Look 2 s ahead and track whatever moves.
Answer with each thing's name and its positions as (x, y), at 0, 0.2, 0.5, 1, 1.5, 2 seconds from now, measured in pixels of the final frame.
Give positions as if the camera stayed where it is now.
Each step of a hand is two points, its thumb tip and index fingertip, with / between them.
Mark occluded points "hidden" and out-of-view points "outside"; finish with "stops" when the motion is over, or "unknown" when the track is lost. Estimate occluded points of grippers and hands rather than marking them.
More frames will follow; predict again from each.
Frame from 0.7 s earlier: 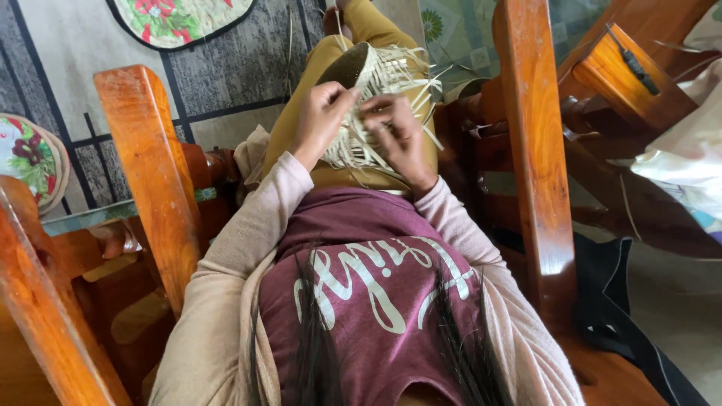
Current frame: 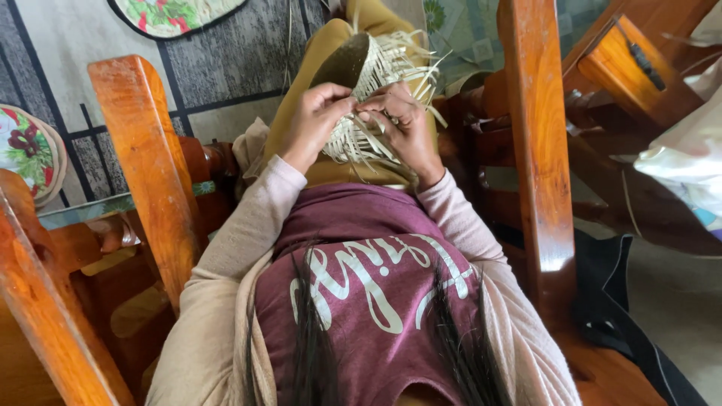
woven straw basket with loose strands: (372, 88) (370, 84) (398, 82) (385, 86) (382, 79) (378, 80)
left hand: (358, 100)/(357, 94) (355, 91)/(358, 95) (374, 86)/(376, 94) (358, 83)/(356, 89) (357, 83)/(355, 98) (356, 94)/(360, 95)
right hand: (360, 115)/(359, 110) (365, 114)/(361, 113) (374, 124)/(369, 123) (345, 127)/(351, 131) (373, 114)/(373, 113) (364, 112)/(363, 105)

